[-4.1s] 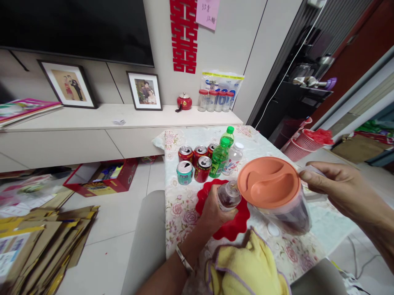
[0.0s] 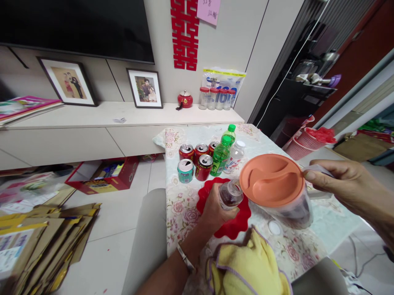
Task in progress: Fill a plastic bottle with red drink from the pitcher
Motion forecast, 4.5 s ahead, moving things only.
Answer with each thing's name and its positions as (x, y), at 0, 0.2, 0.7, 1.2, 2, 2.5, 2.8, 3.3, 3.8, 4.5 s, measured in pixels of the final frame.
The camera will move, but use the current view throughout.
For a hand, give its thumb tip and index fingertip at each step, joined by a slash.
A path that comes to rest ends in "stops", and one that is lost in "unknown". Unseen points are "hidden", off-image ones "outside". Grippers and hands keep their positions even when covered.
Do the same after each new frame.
clear pitcher with orange lid: (278, 190) (277, 190) (277, 190) (277, 190) (282, 175) (288, 180) (295, 184) stops
white bottle cap: (275, 228) (275, 228) (275, 228) (275, 228) (275, 228) (275, 228) (275, 228) (275, 228) (268, 221) (259, 209)

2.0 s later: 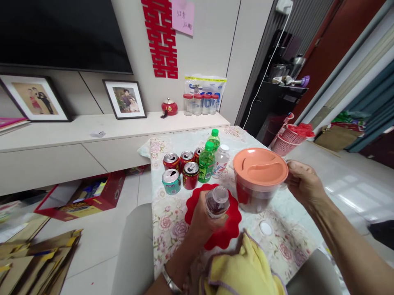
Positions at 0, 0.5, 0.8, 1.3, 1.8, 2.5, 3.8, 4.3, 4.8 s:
clear pitcher with orange lid: (259, 179) (267, 181) (274, 184) stops
white bottle cap: (265, 228) (265, 228) (265, 228) (265, 228) (259, 222) (246, 213) (218, 194) stops
right hand: (284, 163)/(296, 178) (292, 171)/(298, 186) (294, 175)/(295, 187) (266, 232)/(267, 222) (261, 228)/(259, 219) (244, 217)/(243, 201) (225, 198)/(221, 199) (218, 205)/(217, 194) (219, 203)/(219, 192)

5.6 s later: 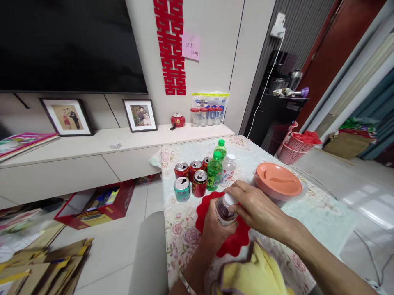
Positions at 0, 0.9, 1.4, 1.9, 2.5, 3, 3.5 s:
small clear plastic bottle: hidden (225, 213) (224, 215) (224, 216) (225, 211) (206, 204) (196, 210)
white bottle cap: (230, 199) (231, 201) (232, 200) (231, 200) (224, 197) (198, 183) (184, 188)
yellow cloth: (254, 275) (254, 275) (254, 275) (254, 275) (264, 293) outside (312, 266)
right hand: (236, 205)/(230, 206) (225, 205)/(225, 194) (220, 206)/(221, 201) (219, 199)/(221, 197) outside/(233, 288) (301, 292)/(279, 270) (316, 250)/(304, 232)

